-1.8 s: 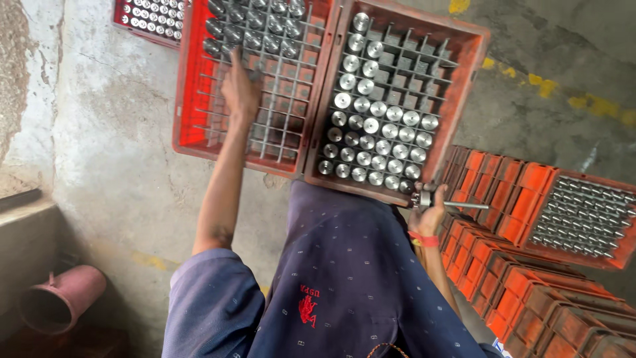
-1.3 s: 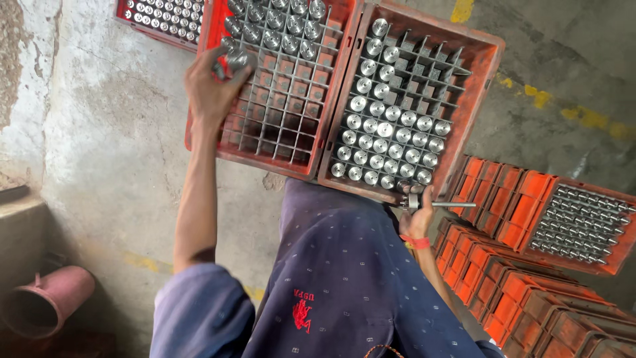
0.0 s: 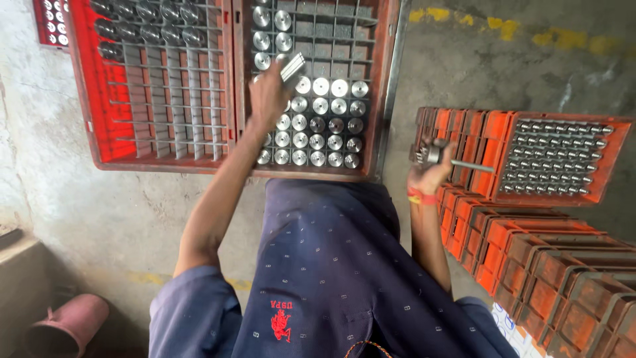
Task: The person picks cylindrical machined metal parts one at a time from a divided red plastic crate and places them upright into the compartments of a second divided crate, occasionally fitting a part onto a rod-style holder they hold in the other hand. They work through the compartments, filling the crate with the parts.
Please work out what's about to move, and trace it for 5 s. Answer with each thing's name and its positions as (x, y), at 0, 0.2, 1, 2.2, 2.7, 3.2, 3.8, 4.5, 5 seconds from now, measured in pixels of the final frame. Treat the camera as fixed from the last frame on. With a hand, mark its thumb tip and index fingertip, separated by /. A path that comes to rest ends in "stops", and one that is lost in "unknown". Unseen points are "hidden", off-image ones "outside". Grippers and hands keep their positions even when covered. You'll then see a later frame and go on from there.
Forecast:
metal gauge with rod handle: (433, 154) (420, 161) (376, 168) (344, 164) (374, 152) (392, 161) (364, 166) (333, 154) (352, 156)
machined steel cylinder: (292, 69) (281, 1) outside stops
machined steel cylinder: (109, 51) (109, 51) (115, 47) (320, 175) (333, 160) (303, 65) stops
machined steel cylinder: (193, 38) (193, 38) (193, 38) (193, 38) (193, 38) (193, 38) (193, 38) (304, 160) (332, 165)
left hand: (301, 75)/(289, 53) (281, 17)/outside (144, 45)/(110, 25) (323, 183)/(323, 164) (331, 169)/(326, 149) (298, 76)/(305, 63) (225, 35)/(201, 5) (314, 168)/(309, 149) (343, 177)/(332, 157)
right hand: (460, 139)/(441, 143) (448, 142)/(426, 145) (395, 146)/(380, 154) (355, 137)/(343, 152) (393, 130)/(382, 135) (413, 142)/(398, 147) (381, 144)/(370, 151) (344, 129)/(332, 143) (365, 130)/(353, 141)

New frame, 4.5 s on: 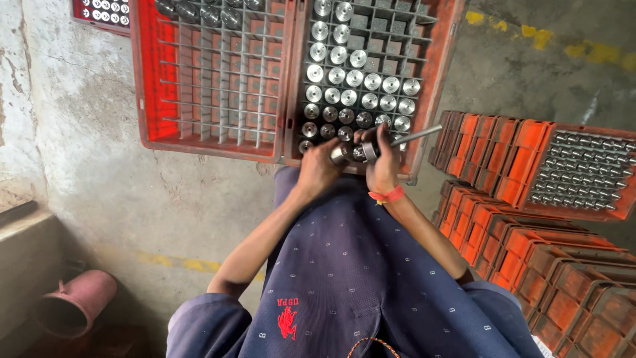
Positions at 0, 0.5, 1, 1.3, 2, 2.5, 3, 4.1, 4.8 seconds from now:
metal gauge with rod handle: (370, 151) (386, 154) (433, 156) (425, 170) (393, 168) (370, 161) (396, 154) (432, 169) (378, 163)
machined steel cylinder: (340, 154) (368, 162) (376, 61) stops
machined steel cylinder: (232, 19) (232, 19) (232, 19) (232, 19) (236, 71) (351, 168) (382, 160) (395, 64) (395, 64)
machined steel cylinder: (211, 16) (211, 16) (211, 16) (211, 16) (211, 16) (211, 16) (211, 16) (211, 16) (276, 94)
left hand: (346, 163)/(342, 144) (374, 175)/(364, 153) (366, 65)/(375, 47) (264, 35)/(264, 17) (276, 82)/(261, 67) (355, 176)/(353, 159) (383, 173)/(376, 151) (225, 18)/outside (303, 102)/(304, 102)
right hand: (383, 127)/(370, 139) (402, 129)/(389, 140) (457, 138)/(444, 141) (448, 150)/(433, 154) (408, 150)/(398, 155) (381, 135)/(368, 151) (411, 130)/(395, 142) (458, 157)/(439, 158) (387, 140)/(372, 149)

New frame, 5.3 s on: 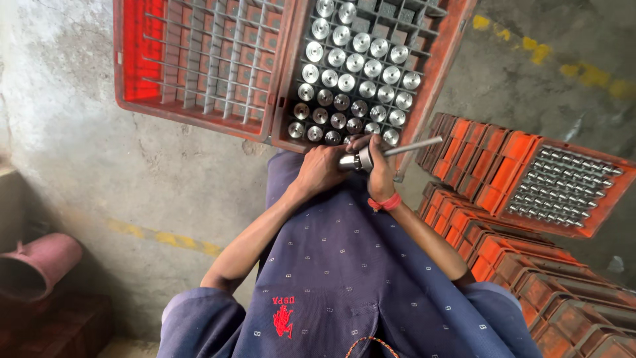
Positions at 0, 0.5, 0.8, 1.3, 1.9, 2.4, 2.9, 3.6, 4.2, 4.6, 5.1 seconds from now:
metal gauge with rod handle: (365, 158) (415, 146) (434, 152) (427, 155) (376, 158) (352, 136) (356, 163) (400, 136) (393, 151) (375, 143) (359, 142)
machined steel cylinder: (348, 161) (371, 126) (412, 62) (420, 59) stops
machined steel cylinder: outside outside outside outside outside (311, 131) (341, 165) (364, 16) (368, 20) stops
machined steel cylinder: outside outside outside outside outside outside outside outside outside outside (289, 111)
left hand: (350, 171)/(348, 152) (363, 140)/(363, 109) (383, 77)/(411, 55) (246, 7)/outside outside (321, 142)/(318, 128) (341, 175)/(349, 150) (365, 26)/(369, 6) outside outside (302, 118)/(302, 111)
right hand: (375, 136)/(357, 148) (441, 130)/(423, 127) (461, 137)/(445, 132) (448, 151)/(432, 142) (379, 163)/(382, 146) (343, 154)/(356, 123) (351, 179)/(359, 149) (393, 143)/(404, 125) (389, 157)/(396, 150) (372, 149)/(381, 135) (356, 149)/(366, 131)

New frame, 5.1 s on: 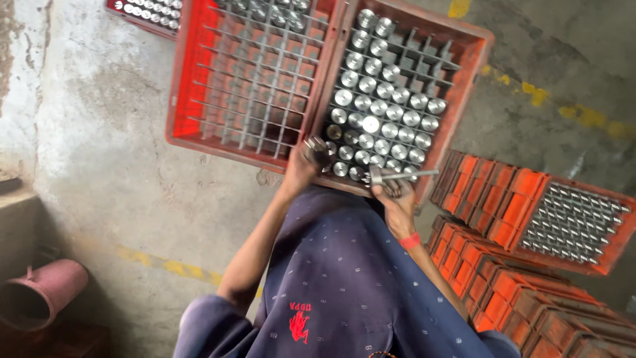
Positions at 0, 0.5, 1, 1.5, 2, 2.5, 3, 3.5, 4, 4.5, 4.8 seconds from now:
metal gauge with rod handle: (376, 177) (392, 197) (455, 190) (450, 194) (428, 181) (398, 191) (367, 180) (404, 191) (437, 181) (425, 191) (410, 195)
machined steel cylinder: (316, 149) (383, 202) (377, 145) (408, 81) stops
machined steel cylinder: (295, 22) (295, 22) (295, 22) (295, 22) (295, 22) (279, 50) (345, 188) (370, 187) (416, 89) (425, 87) (425, 87)
left hand: (323, 154)/(324, 148) (375, 210)/(375, 191) (368, 151)/(357, 129) (356, 80)/(360, 68) (296, 36)/(282, 7) (288, 74)/(284, 56) (348, 200)/(346, 185) (369, 201)/(367, 177) (396, 106)/(413, 89) (295, 24)/outside (309, 19)/(291, 0)
right hand: (373, 183)/(381, 167) (392, 212)/(397, 188) (451, 199)/(458, 186) (447, 202)/(452, 191) (422, 188)/(431, 176) (394, 198)/(402, 187) (368, 195)/(376, 170) (401, 208)/(411, 185) (432, 192)/(442, 178) (421, 201)/(432, 188) (408, 205)/(419, 193)

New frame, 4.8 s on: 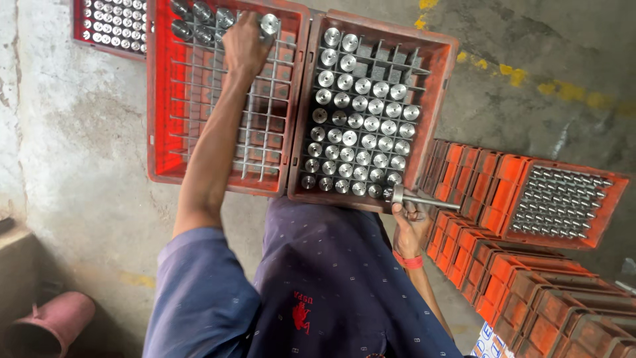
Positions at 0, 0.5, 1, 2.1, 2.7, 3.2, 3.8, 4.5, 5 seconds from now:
metal gauge with rod handle: (397, 195) (368, 183) (370, 199) (414, 190) (401, 182) (361, 180) (366, 209) (424, 171) (417, 183)
machined steel cylinder: (269, 25) (320, 159) (354, 208) (413, 96) stops
machined steel cylinder: (243, 43) (243, 43) (243, 43) (243, 43) (241, 44) (305, 167) (356, 217) (362, 68) (363, 67)
left hand: (276, 33)/(255, 16) (326, 161)/(325, 153) (346, 209)/(346, 198) (324, 99)/(322, 90) (251, 46)/(231, 25) (319, 164)/(309, 161) (356, 229)/(354, 211) (349, 80)/(358, 64) (247, 32)/(225, 7)
right hand: (396, 205)/(406, 191) (368, 196)/(377, 175) (372, 214)/(375, 189) (411, 200)/(418, 189) (398, 193)/(407, 177) (360, 192)/(368, 170) (374, 224)/(372, 198) (421, 182)/(428, 170) (413, 193)/(422, 177)

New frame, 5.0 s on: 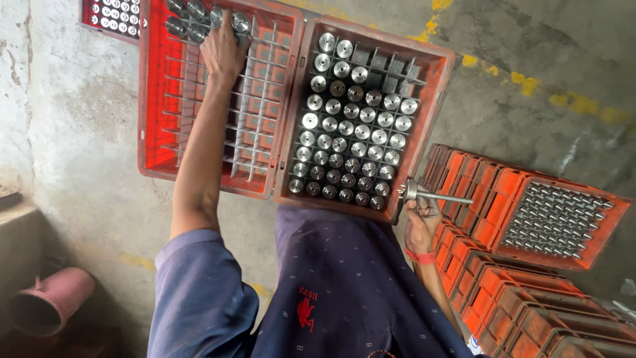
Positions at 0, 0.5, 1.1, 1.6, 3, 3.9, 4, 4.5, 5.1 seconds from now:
metal gauge with rod handle: (411, 191) (392, 185) (355, 205) (407, 170) (394, 188) (363, 187) (388, 169) (393, 170) (404, 179)
machined steel cylinder: (240, 23) (233, 83) (340, 212) (328, 136) (364, 53) stops
machined steel cylinder: (219, 40) (219, 40) (219, 40) (219, 40) (199, 73) (344, 191) (342, 167) (371, 79) (387, 81)
left hand: (249, 28)/(227, 1) (254, 104)/(249, 76) (344, 216)/(343, 202) (331, 148)/(318, 123) (221, 85)/(197, 66) (350, 205)/(344, 188) (349, 180)/(339, 155) (365, 89)/(379, 74) (236, 25)/outside
right hand: (406, 201)/(417, 184) (389, 197)/(398, 180) (355, 218)/(360, 192) (403, 182)/(412, 167) (390, 197)/(396, 183) (369, 200)/(373, 180) (384, 183)/(392, 170) (390, 180)/(398, 166) (401, 187)/(409, 174)

